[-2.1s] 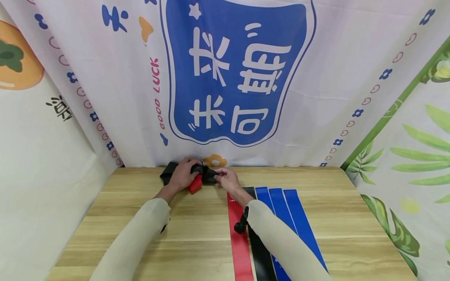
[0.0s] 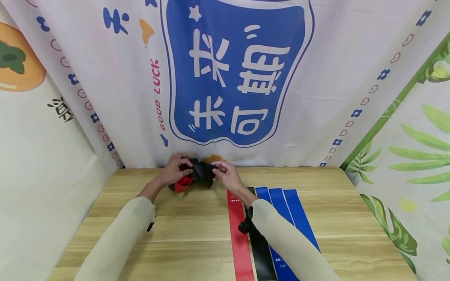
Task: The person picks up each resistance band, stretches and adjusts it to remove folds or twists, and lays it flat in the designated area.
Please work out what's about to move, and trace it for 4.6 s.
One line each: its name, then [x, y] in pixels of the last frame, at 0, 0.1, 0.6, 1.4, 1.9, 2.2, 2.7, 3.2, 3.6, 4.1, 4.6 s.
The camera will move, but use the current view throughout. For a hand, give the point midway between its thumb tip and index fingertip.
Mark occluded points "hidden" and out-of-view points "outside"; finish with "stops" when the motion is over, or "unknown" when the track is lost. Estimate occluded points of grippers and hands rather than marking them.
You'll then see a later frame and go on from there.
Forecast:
black resistance band: [202, 172] [202, 172] [199, 175] [197, 168] [197, 166] [199, 163] [198, 158] [199, 160] [197, 161] [198, 165] [200, 174]
left hand: [187, 170] [185, 168] [182, 158] [179, 155] [185, 149] [184, 143] [177, 135] [175, 132] [174, 129] [173, 131] [176, 136]
right hand: [205, 167] [204, 169] [198, 174] [198, 174] [196, 181] [199, 186] [203, 183] [205, 185] [206, 188] [208, 193] [210, 199]

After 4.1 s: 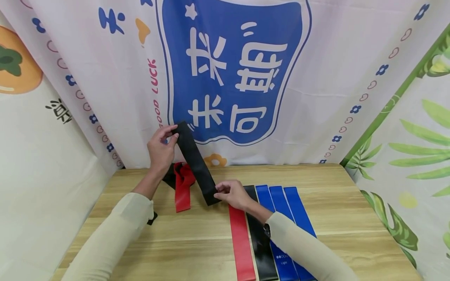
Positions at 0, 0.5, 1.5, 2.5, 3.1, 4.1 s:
black resistance band: [198, 165] [200, 173] [209, 196] [215, 222] [218, 228] [221, 231]
left hand: [171, 130] [175, 135] [197, 157] [207, 183] [209, 189] [211, 193]
right hand: [208, 192] [209, 198] [211, 225] [212, 251] [215, 256] [218, 264]

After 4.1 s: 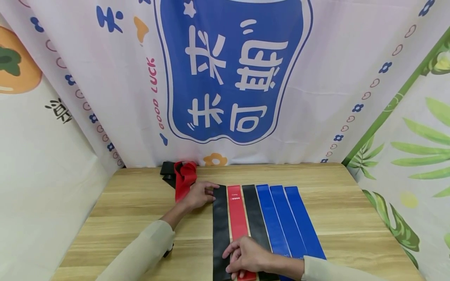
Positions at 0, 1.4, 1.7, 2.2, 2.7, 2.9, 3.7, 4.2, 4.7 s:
left hand: [211, 193] [198, 187] [185, 184] [171, 177] stops
right hand: [217, 264] [218, 233] [214, 221] [203, 210] [191, 204] [188, 203] [182, 206] [181, 205] [179, 203]

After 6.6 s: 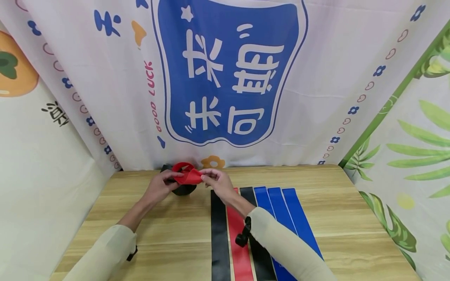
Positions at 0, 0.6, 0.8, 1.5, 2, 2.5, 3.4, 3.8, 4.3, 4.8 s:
red resistance band: [188, 176] [193, 168] [194, 167] [192, 167] [192, 173] [194, 178] [196, 188] [200, 190] [201, 187] [200, 181]
left hand: [176, 180] [176, 176] [176, 174] [179, 171] [182, 174] [185, 176] [186, 182] [191, 197] [193, 203] [190, 204]
right hand: [195, 174] [200, 163] [201, 160] [204, 151] [205, 148] [205, 148] [204, 150] [202, 149] [203, 146] [204, 144]

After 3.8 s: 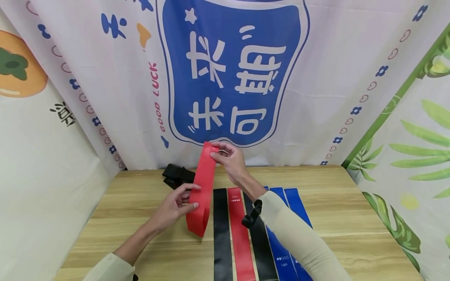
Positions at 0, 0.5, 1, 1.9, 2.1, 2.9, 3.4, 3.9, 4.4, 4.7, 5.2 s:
red resistance band: [202, 189] [204, 186] [203, 180] [202, 205] [202, 211] [202, 228] [203, 232] stops
left hand: [194, 195] [196, 202] [193, 202] [192, 229] [192, 233] [192, 246] [194, 250] [194, 248] [182, 223] [171, 203] [167, 178]
right hand: [205, 149] [206, 146] [207, 143] [203, 160] [201, 167] [200, 185] [200, 187] [201, 189] [200, 185] [196, 187] [191, 189]

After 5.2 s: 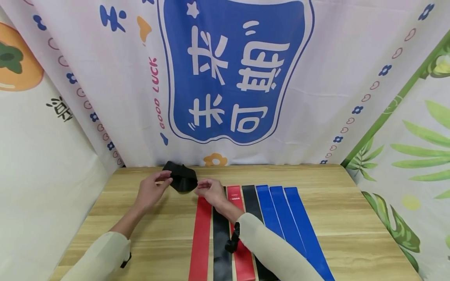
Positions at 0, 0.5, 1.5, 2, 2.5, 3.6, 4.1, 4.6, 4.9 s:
left hand: [166, 175] [172, 168] [175, 172] [177, 172] [174, 169] [170, 166] [173, 164] [174, 159] [172, 155]
right hand: [191, 187] [187, 183] [189, 180] [190, 180] [188, 177] [180, 181] stops

